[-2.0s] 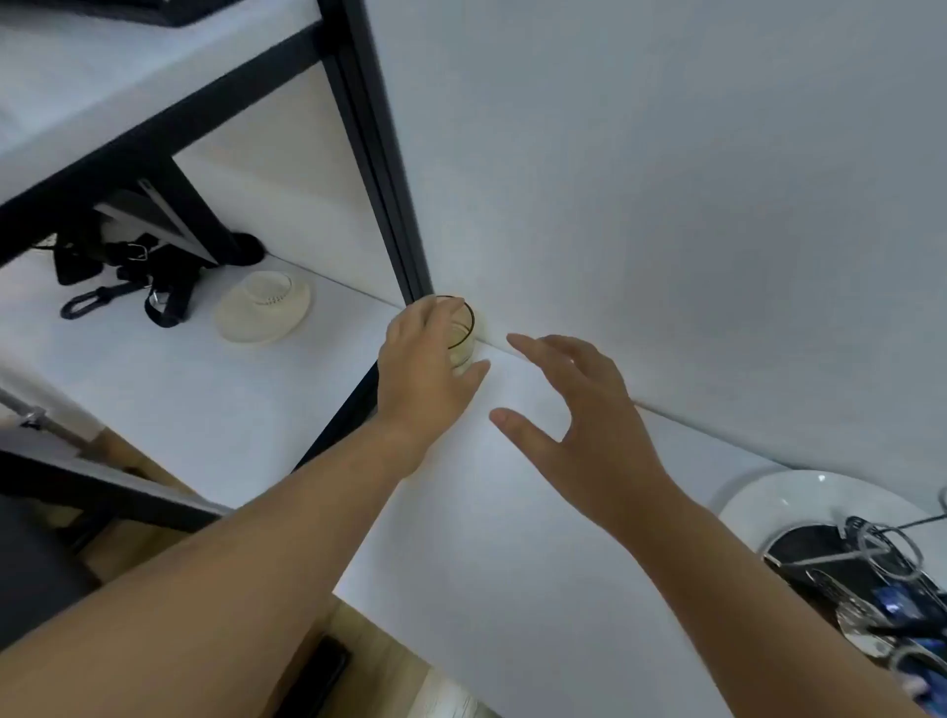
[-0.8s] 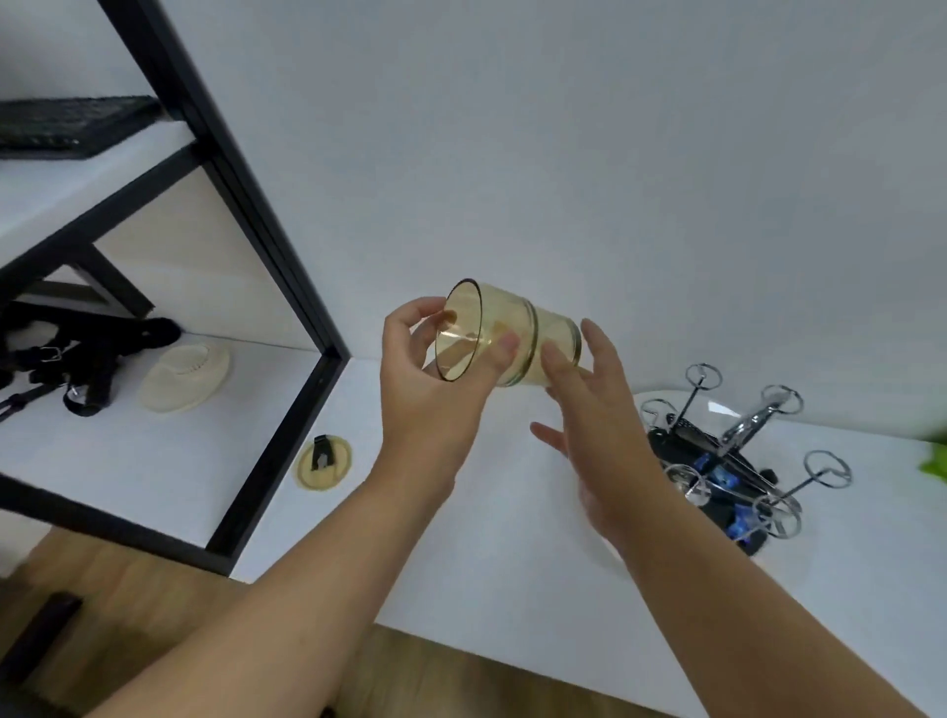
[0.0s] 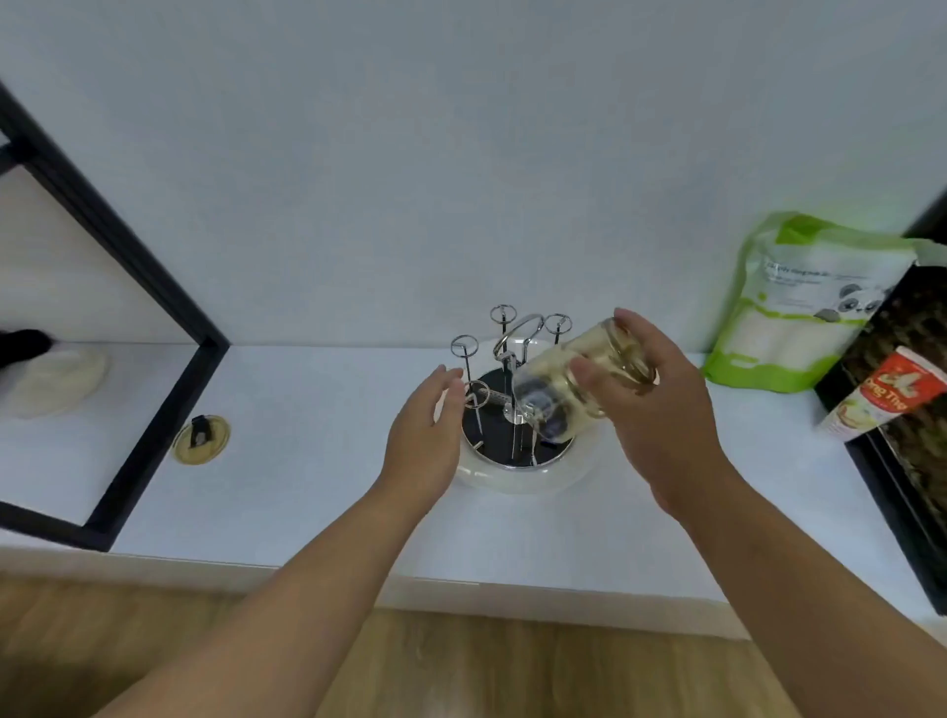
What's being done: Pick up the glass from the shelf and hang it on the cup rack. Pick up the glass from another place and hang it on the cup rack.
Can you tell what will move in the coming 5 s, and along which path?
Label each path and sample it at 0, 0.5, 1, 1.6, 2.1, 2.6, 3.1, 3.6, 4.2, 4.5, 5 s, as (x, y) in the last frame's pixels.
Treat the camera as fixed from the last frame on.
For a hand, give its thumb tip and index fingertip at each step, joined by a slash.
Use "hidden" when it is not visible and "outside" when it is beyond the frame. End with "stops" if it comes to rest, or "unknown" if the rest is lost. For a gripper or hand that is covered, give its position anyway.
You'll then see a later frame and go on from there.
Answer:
pale yellow glass: (582, 379) (539, 410) (538, 426) (578, 394) (580, 378) (564, 404) (572, 392) (598, 376) stops
left hand: (459, 381)/(471, 369) (478, 397)/(478, 383) (479, 398)/(476, 374) (501, 421)/(491, 385) (481, 409)/(483, 384) (460, 383)/(463, 371) (467, 393)/(461, 375) (505, 225)/(508, 203) unknown
right hand: (576, 358)/(612, 310) (520, 422)/(531, 359) (525, 434)/(534, 379) (562, 419)/(574, 355) (569, 416)/(564, 371) (565, 437)/(550, 401) (582, 421)/(559, 377) (668, 268)/(649, 186) unknown

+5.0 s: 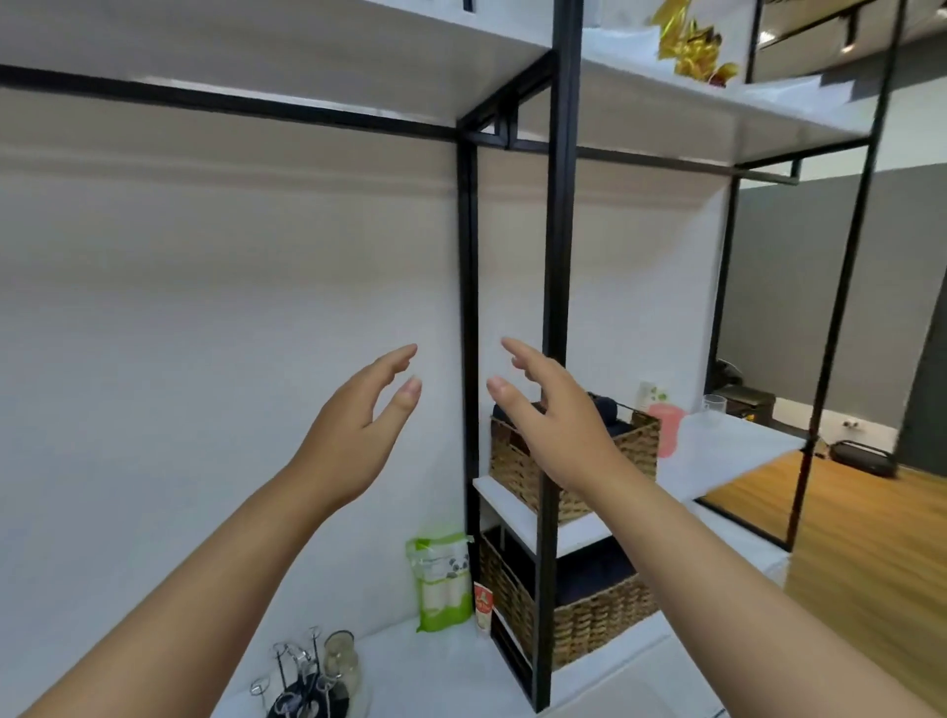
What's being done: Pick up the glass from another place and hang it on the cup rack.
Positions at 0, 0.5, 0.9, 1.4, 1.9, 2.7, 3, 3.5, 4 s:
clear glass with panda face: (715, 407) (715, 407) (715, 407) (715, 407) (715, 407) (715, 407) (715, 407) (720, 405) (753, 365)
left hand: (414, 381)/(415, 344) (670, 364)/(653, 334) (743, 348)/(725, 328) (747, 347)/(737, 334) (752, 379)/(738, 363) (770, 390)/(739, 372) (746, 399)/(712, 381) (736, 405)/(704, 384) (772, 362)/(736, 338)
right hand: (494, 375)/(501, 333) (729, 367)/(709, 339) (811, 354)/(799, 332) (807, 352)/(804, 335) (795, 352)/(793, 337) (806, 372)/(797, 359) (776, 383)/(771, 372) (755, 389)/(752, 380) (762, 379)/(761, 359)

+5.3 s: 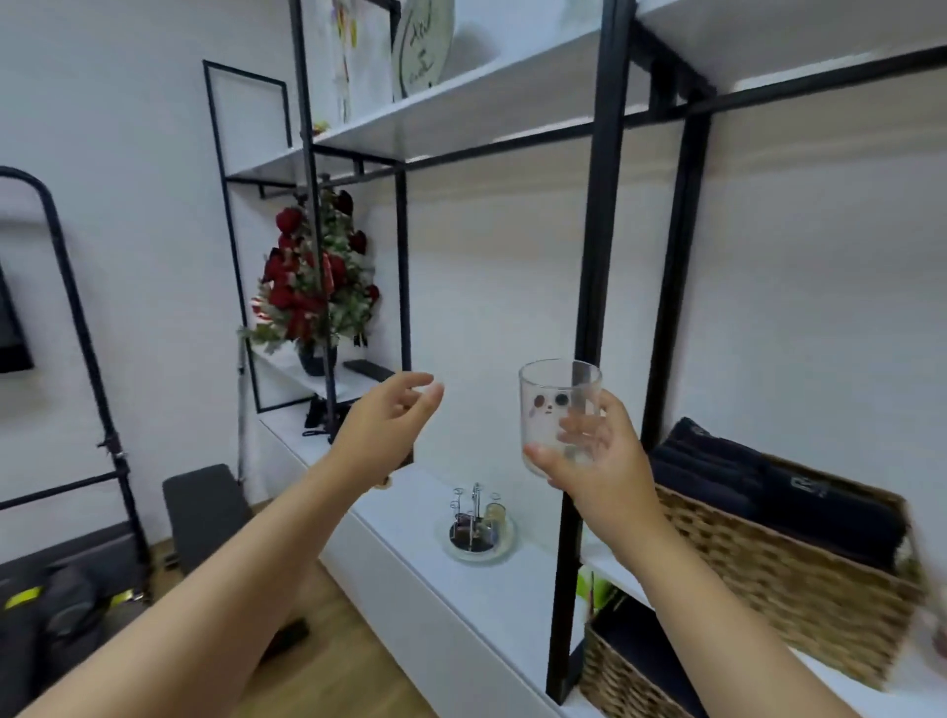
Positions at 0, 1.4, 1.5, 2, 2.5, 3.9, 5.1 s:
clear glass with panda face: (561, 416) (402, 337) (410, 334) (426, 348) (435, 365) (473, 510) (461, 519)
left hand: (439, 381)/(437, 377) (366, 323)/(371, 318) (378, 316)/(382, 312) (423, 326)/(436, 321) (433, 353)/(448, 341) (458, 506)/(462, 502) (455, 503)/(461, 500)
right hand: (528, 449)/(578, 383) (387, 348)/(412, 326) (396, 345)/(421, 324) (415, 356)/(445, 344) (420, 374)/(454, 360) (462, 510)/(492, 498) (450, 523)/(479, 504)

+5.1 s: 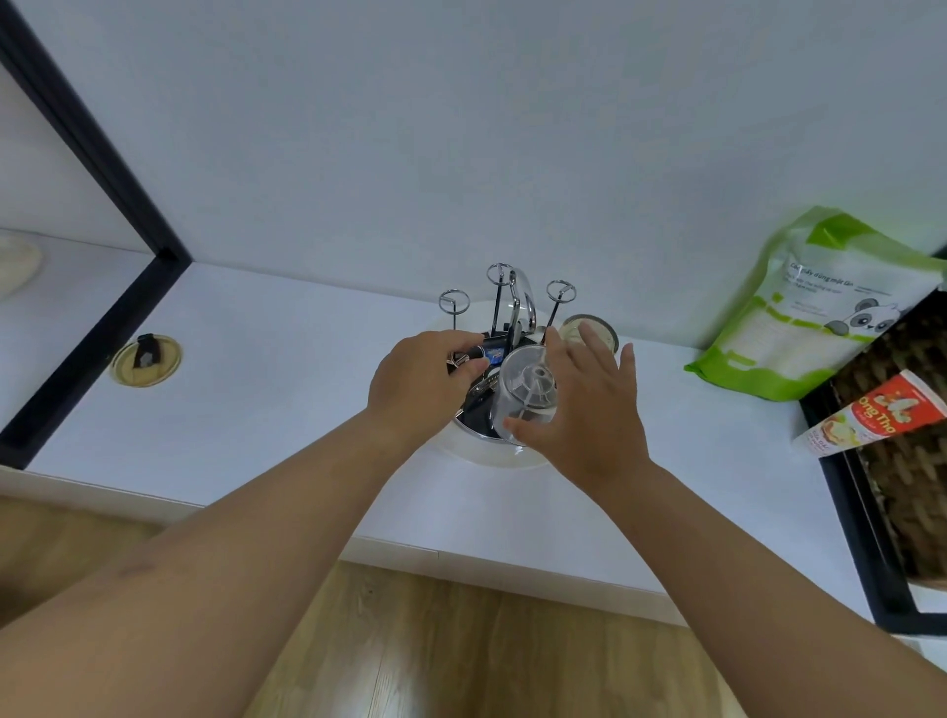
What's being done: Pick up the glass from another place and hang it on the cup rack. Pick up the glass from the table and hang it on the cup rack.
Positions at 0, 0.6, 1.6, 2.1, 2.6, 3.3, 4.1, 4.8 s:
clear glass with panda face: (525, 392) (527, 396) (558, 380) (578, 379) (578, 379) (578, 379) hidden hidden
left hand: (478, 356)/(480, 335) (483, 356)/(483, 337) (477, 373)/(486, 329) (473, 311)/(496, 266) unknown
right hand: (505, 420)/(555, 330) (508, 424)/(552, 337) (540, 415)/(565, 340) (597, 357)/(614, 249) unknown

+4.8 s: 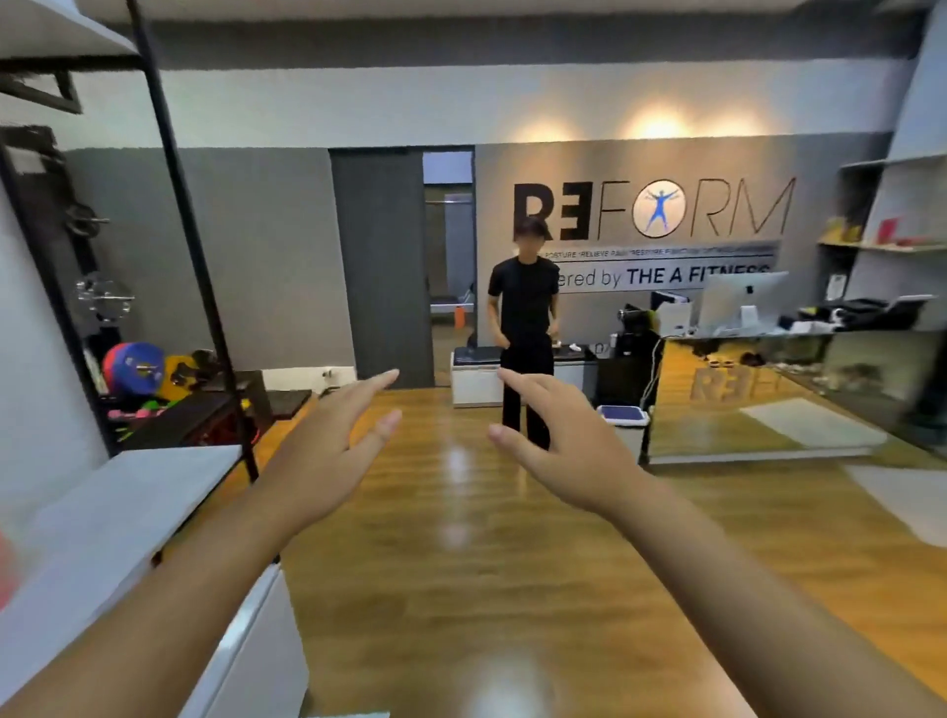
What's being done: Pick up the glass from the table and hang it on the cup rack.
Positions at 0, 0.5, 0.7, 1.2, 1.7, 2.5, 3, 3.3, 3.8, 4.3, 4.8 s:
left hand: (395, 411)/(397, 367) (651, 368)/(662, 344) (770, 374)/(782, 351) outside outside unknown
right hand: (492, 422)/(501, 365) (730, 383)/(760, 351) (873, 389)/(913, 356) outside outside unknown

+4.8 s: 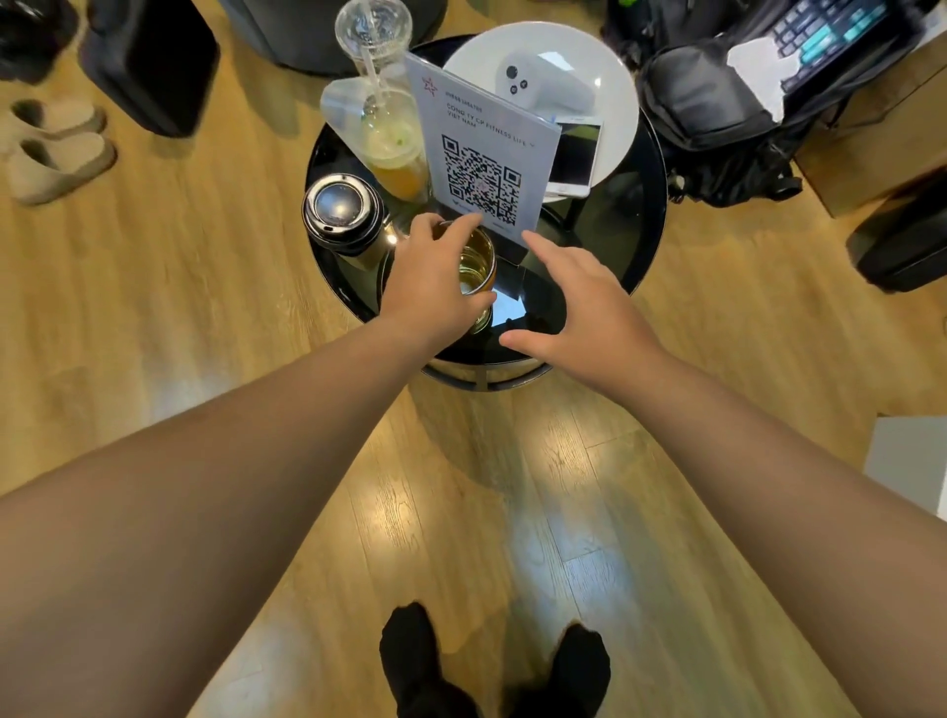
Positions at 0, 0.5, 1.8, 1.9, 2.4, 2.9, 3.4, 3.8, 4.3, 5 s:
amber glass: (468, 274) (438, 154) hidden hidden hidden hidden hidden hidden hidden hidden
left hand: (493, 294)/(474, 213) (503, 217)/outside unknown
right hand: (501, 333)/(530, 230) (402, 271)/(431, 78) unknown

